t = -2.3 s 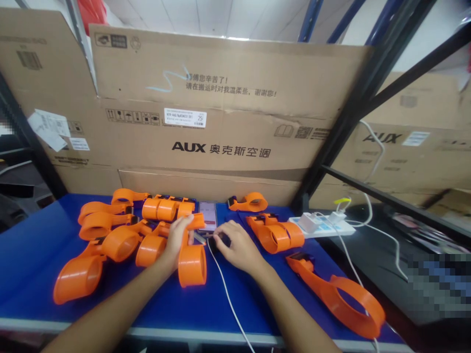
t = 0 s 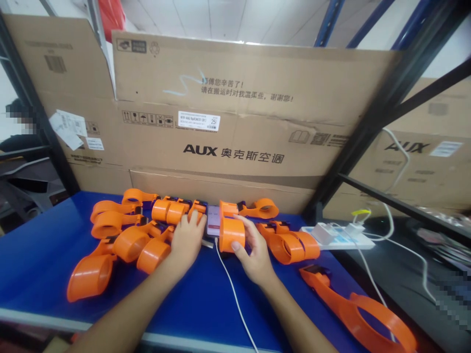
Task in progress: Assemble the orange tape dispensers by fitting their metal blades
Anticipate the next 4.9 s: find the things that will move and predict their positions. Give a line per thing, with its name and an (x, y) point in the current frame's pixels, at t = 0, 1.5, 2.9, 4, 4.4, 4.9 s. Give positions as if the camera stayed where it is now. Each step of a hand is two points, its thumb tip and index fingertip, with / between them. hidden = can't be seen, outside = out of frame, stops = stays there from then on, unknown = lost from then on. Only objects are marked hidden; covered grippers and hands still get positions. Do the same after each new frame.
orange tape dispenser: (231, 229) hidden (200, 217) stops
orange tape dispenser: (196, 213) (201, 204) (221, 257) (219, 261) stops
black plastic blade guard: hidden (212, 174) (221, 218) (220, 222) (220, 221) (217, 218)
left hand: (197, 225)/(205, 214) (202, 227)/(213, 225) (215, 226)/(215, 229) (217, 228)/(218, 232) (217, 229)/(218, 230) (213, 224)/(214, 229)

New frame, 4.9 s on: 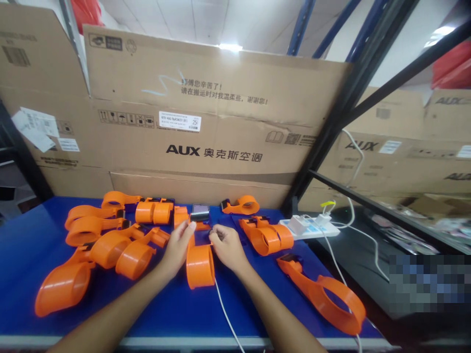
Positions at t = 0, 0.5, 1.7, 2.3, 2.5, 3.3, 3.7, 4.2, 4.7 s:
orange tape dispenser: (200, 256) (189, 248) (197, 263) (201, 265) (200, 265) (198, 264) (203, 263) (201, 266) (195, 270)
black plastic blade guard: (199, 216) (192, 210) (204, 221) (201, 225) (200, 225) (198, 224) (197, 226) stops
left hand: (195, 222)/(197, 227) (184, 213)/(193, 224) (197, 225)/(197, 235) (202, 226)/(203, 227) (202, 228)/(200, 228) (198, 223)/(199, 225) (201, 227)/(200, 223) stops
right hand: (213, 232)/(216, 242) (228, 219)/(228, 211) (226, 216)/(220, 213) (210, 234)/(207, 216) (208, 236)/(205, 218) (207, 235)/(204, 217) (210, 238)/(204, 219) (207, 243)/(202, 223) (210, 236)/(202, 227)

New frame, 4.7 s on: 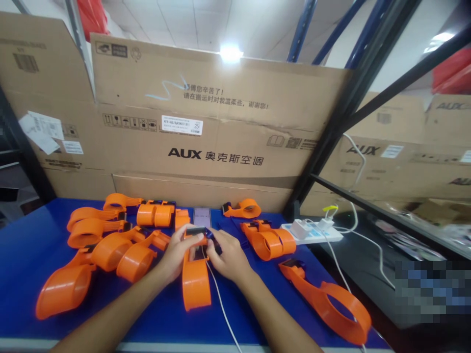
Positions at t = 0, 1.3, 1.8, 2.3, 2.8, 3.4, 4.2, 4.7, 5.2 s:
orange tape dispenser: (196, 274) (195, 274) (188, 264) (188, 267) (192, 277) (194, 270) (176, 257) (176, 255) (182, 246)
black plastic blade guard: (199, 232) (212, 242) (216, 233) (212, 250) (212, 250) (213, 250) (213, 250) hidden hidden
small metal blade: hidden hidden (190, 219) (191, 222) (203, 230) (210, 228) (219, 220) (195, 245) hidden
left hand: (203, 234)/(199, 231) (201, 229)/(202, 232) (187, 218)/(191, 226) (190, 221)/(194, 229) (200, 228)/(203, 233) (202, 233)/(202, 224) (182, 216)/(185, 215) (178, 216)/(176, 220) (168, 213)/(172, 214)
right hand: (211, 240)/(203, 230) (207, 242)/(201, 232) (216, 235)/(216, 232) (210, 254)/(213, 250) (211, 236)/(208, 228) (215, 228)/(214, 230) (223, 223)/(223, 227) (196, 247)/(197, 249) (193, 276)/(193, 233)

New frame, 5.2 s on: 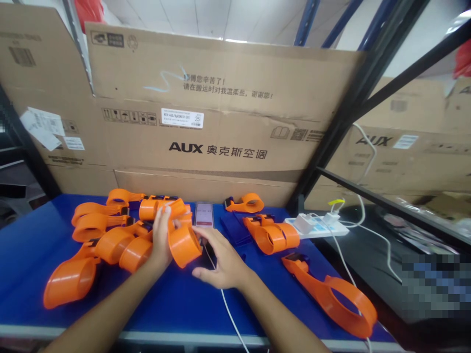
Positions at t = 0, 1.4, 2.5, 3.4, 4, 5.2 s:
orange tape dispenser: (183, 240) (201, 223) (182, 218) (182, 212) stops
orange tape dispenser: hidden (166, 204) (163, 187) (217, 228) (204, 244) (204, 252)
black plastic blade guard: hidden hidden (171, 168) (219, 196) (208, 206) (207, 215)
left hand: (170, 208)/(174, 209) (165, 213)/(176, 195) (162, 199)/(173, 171) (208, 219)/(207, 199) (202, 214)/(204, 213) (205, 217)/(206, 219)
right hand: (194, 270)/(194, 228) (199, 234)/(203, 210) (182, 223)/(186, 208) (219, 208)/(219, 195) (216, 220)/(214, 221) (217, 230)/(221, 236)

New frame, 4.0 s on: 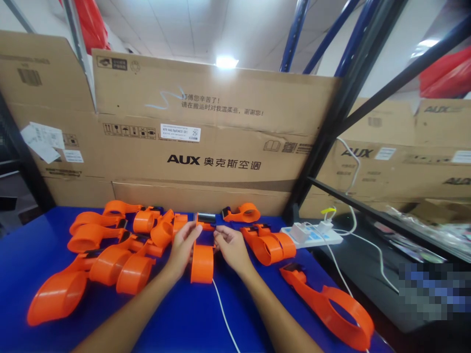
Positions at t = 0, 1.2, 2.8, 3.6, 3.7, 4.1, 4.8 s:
orange tape dispenser: (202, 257) (202, 265) hidden (199, 265) (199, 265) (202, 265) (202, 275)
blue plastic side plate: hidden hidden (222, 226) (227, 235) (227, 235) hidden hidden
black plastic blade guard: (206, 218) (205, 226) hidden (201, 224) (201, 223) (203, 224) (201, 233)
right hand: (214, 231)/(211, 232) (215, 242)/(218, 248) (228, 224)/(226, 218) (238, 228)/(230, 219) (238, 229)/(229, 220) (215, 235)/(213, 219) (211, 242)/(207, 223)

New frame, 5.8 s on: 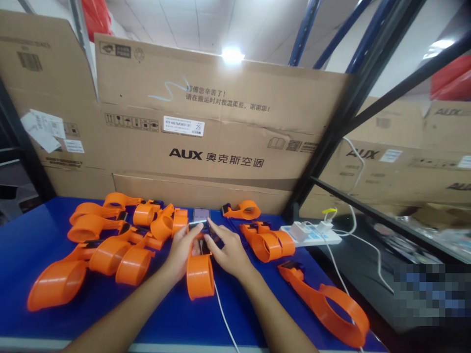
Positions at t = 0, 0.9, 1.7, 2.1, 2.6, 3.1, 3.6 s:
black plastic blade guard: (199, 226) (199, 229) (205, 231) (216, 238) (216, 239) (221, 237) (230, 233)
right hand: (209, 236)/(205, 218) (213, 243)/(207, 223) (211, 239)/(208, 226) (213, 242)/(209, 234) (214, 241)/(208, 235) (219, 234)/(212, 236) (227, 234)/(224, 233)

